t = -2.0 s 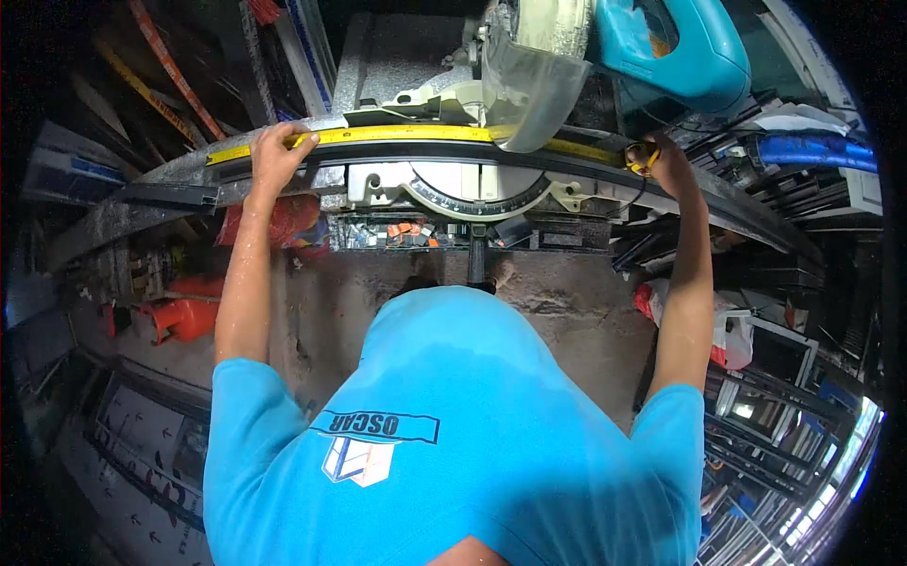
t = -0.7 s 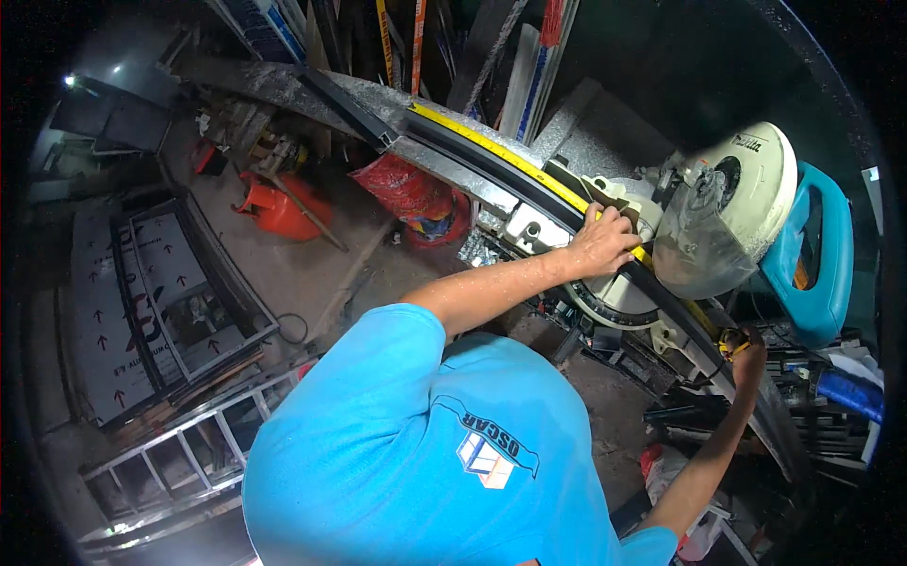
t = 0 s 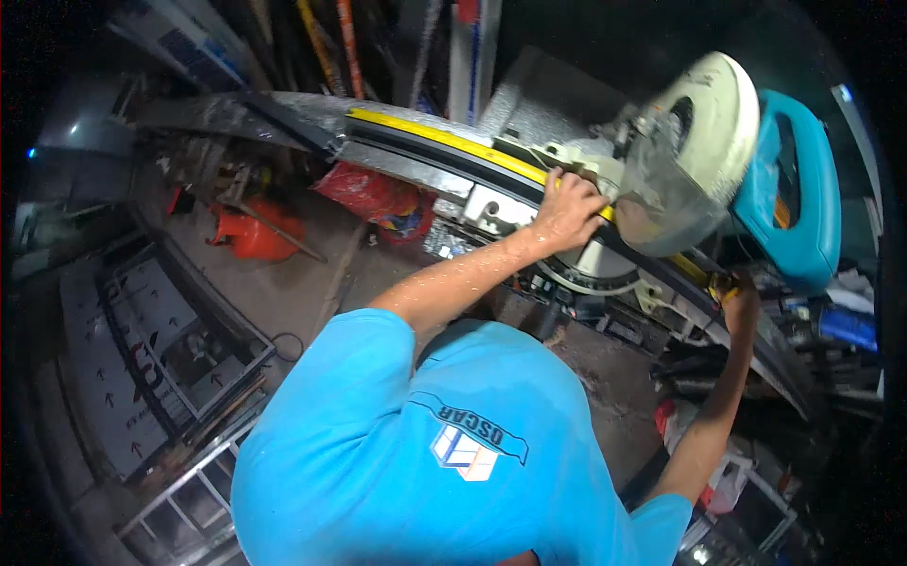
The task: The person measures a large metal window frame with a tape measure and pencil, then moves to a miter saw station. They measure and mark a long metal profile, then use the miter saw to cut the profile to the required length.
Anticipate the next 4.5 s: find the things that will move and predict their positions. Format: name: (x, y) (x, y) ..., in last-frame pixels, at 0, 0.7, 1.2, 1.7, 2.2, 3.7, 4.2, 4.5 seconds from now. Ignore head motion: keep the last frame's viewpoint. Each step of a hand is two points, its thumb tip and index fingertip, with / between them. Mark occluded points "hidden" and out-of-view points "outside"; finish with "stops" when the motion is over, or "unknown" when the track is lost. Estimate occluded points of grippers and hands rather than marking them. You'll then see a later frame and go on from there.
yellow and black tape measure: (724, 286) (719, 284) (721, 280) (719, 280) (713, 279) (699, 268) stops
left hand: (600, 223)/(607, 202) (643, 305)/(672, 280) (640, 303)/(660, 286) (639, 302)/(652, 288) (638, 305)/(654, 289) (649, 302)/(656, 285) stops
right hand: (718, 284)/(732, 272) (713, 278)/(727, 269) (715, 271)/(732, 260) (717, 266)/(735, 260) (712, 271)/(725, 263) (597, 208)/(604, 201) (594, 216)/(598, 207) (597, 216)/(600, 204)

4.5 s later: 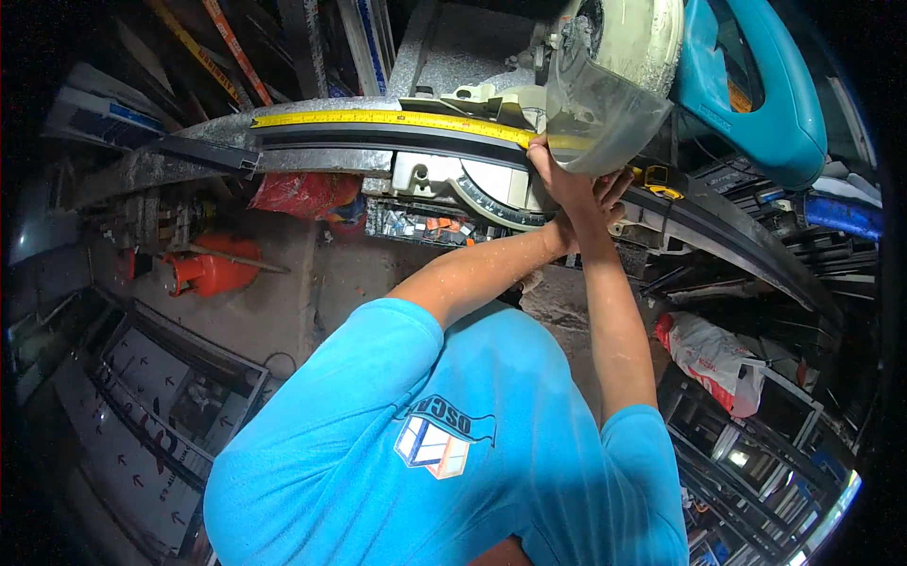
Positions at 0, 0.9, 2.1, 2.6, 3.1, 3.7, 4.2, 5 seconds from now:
yellow and black tape measure: (662, 180) (662, 180) (637, 245) (651, 272) (639, 266) stops
yellow pencil: hidden (537, 143) (647, 260) (651, 271) (654, 256) hidden hidden hidden
long black metal profile: (519, 157) (519, 157) (519, 157) (519, 157) (521, 147) (544, 148) (547, 141) (554, 147)
left hand: (615, 229)/(620, 205) (612, 228)/(620, 201) (552, 252)/(552, 237) (503, 275)/(504, 257) (426, 168)/(423, 128) (418, 133)/(416, 115) (433, 130)/(433, 109) (451, 140)/(453, 119)
right hand: (534, 149)/(534, 136) (530, 154)/(537, 149) (629, 240)/(651, 228) (640, 266)/(663, 257) (644, 243)/(659, 242) (676, 192)/(680, 194) (664, 184)/(674, 184) unknown

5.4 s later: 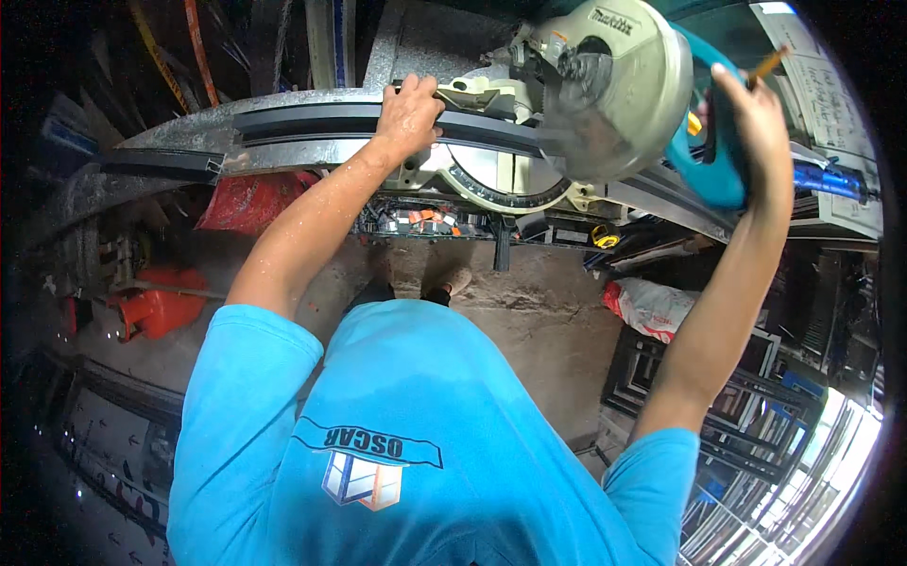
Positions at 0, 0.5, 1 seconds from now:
yellow pencil: (767, 65) (729, 156) (731, 154)
Makita miter saw with teal handle: (624, 88) (605, 117) (605, 119)
right hand: (715, 65)/(712, 78) (687, 133)/(691, 131) (686, 131)/(689, 129)

